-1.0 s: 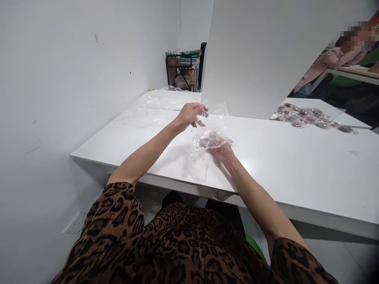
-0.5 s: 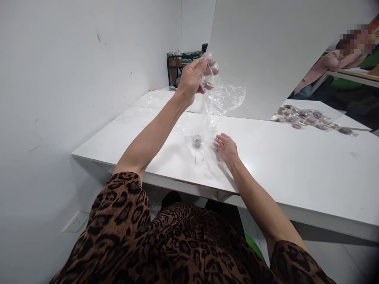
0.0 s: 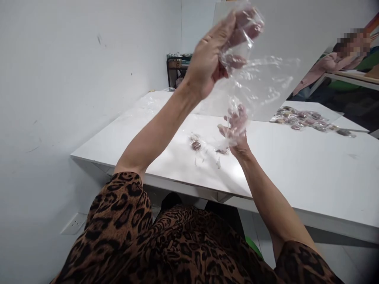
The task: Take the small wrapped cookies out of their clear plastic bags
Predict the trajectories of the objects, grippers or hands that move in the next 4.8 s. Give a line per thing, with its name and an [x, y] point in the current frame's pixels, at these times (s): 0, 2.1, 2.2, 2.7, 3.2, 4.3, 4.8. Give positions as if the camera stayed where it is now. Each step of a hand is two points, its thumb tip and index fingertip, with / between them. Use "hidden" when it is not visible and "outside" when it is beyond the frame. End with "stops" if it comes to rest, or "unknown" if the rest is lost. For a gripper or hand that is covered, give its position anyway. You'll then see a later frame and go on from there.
clear plastic bag: [252, 79] [173, 92] [174, 98] hidden hidden hidden hidden
purple and brown wrapped cookies: [223, 148] [223, 148] [223, 148] [226, 147] [230, 152] [256, 157] [254, 141]
left hand: [231, 18]/[252, 14] [180, 101]/[174, 103] [180, 111]/[172, 111] [228, 153]/[222, 147] [222, 152]/[225, 150] [228, 156]/[235, 149] [225, 150]/[234, 146]
right hand: [218, 126]/[230, 106] [237, 141]/[238, 140] [230, 142]/[233, 139] [223, 145]/[227, 140] [228, 146]/[235, 149] [251, 148]/[256, 148] [251, 131]/[258, 132]

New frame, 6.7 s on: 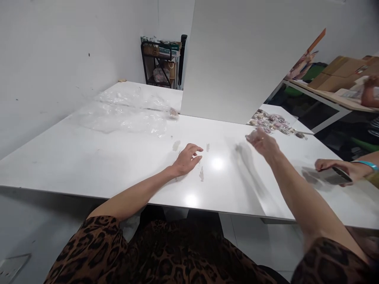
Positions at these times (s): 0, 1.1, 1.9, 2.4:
metal cup: [339, 175] [309, 174] [288, 169] [253, 174]
right hand: [252, 129]/[256, 133] [292, 168]/[321, 171] [277, 166]/[300, 170] [241, 178]/[251, 161]

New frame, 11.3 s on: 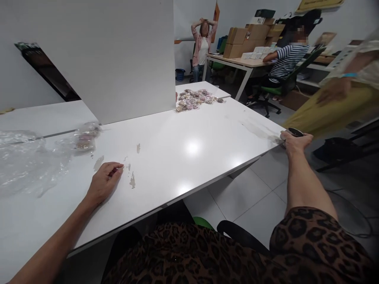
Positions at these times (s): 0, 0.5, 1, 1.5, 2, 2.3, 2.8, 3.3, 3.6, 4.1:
clear plastic bag: [86, 138] [86, 138] [86, 145] [59, 180] [64, 166] [99, 162] [102, 151] [109, 145] [86, 147] [99, 158]
purple and yellow wrapped cookies: [85, 141] [85, 141] [88, 149] [62, 182] [66, 167] [99, 159] [100, 158] [105, 149] [82, 145] [100, 156]
heap of empty clear plastic bags: [33, 162] [33, 162] [33, 162] [33, 162] [33, 162] outside outside stops
left hand: [121, 170]/[122, 168] [115, 168]/[118, 164] [97, 156]/[95, 148] [36, 166]/[61, 165] [40, 166]/[55, 166] [25, 178]/[19, 171] [97, 153]/[92, 139] [64, 129]/[80, 142] [35, 104]/[72, 127] [53, 127]/[68, 150]

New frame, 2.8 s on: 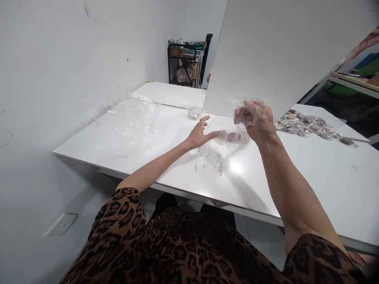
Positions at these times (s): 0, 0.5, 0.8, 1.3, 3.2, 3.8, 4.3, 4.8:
clear plastic bag: [236, 133] [229, 129] [217, 124] [222, 136] [237, 121] [180, 95] [170, 148] [191, 166]
purple and yellow wrapped cookies: [230, 137] [224, 131] [215, 121] [220, 135] [215, 154] [215, 154] [276, 144] hidden
left hand: [220, 131]/[211, 118] [214, 105]/[211, 118] [218, 82]/[216, 105] [215, 101]/[204, 120] [235, 84]/[235, 91] [165, 65]/[166, 74] [164, 118]/[165, 117] [190, 145]/[193, 146]
right hand: [242, 99]/[246, 110] [269, 110]/[270, 120] [257, 123]/[255, 131] [242, 129]/[244, 129] [221, 155]/[221, 152] [209, 156]/[213, 154] [260, 146]/[271, 146] [226, 155]/[226, 138]

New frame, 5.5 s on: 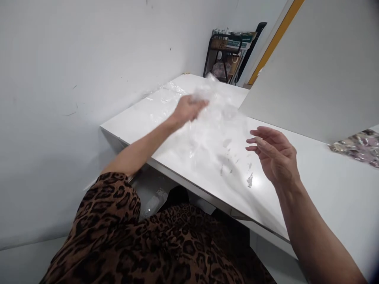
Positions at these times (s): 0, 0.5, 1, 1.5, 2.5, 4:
clear plastic bag: [210, 118] [179, 117] [188, 77] [186, 86] hidden hidden
clear plastic bag with cookies: [232, 111] [232, 111] [232, 111] [235, 119] [269, 152] [268, 147]
heap of empty clear plastic bags: [163, 103] [173, 102] [180, 76] [182, 86] hidden hidden
left hand: [210, 98]/[203, 106] [178, 112]/[172, 113] [199, 84]/[188, 76] [232, 123]/[233, 116] [256, 137]/[254, 144] unknown
right hand: [255, 141]/[257, 131] [247, 150]/[246, 149] [248, 150]/[243, 151] [253, 148]/[249, 149] [267, 143]/[271, 153] [333, 122]/[304, 126]

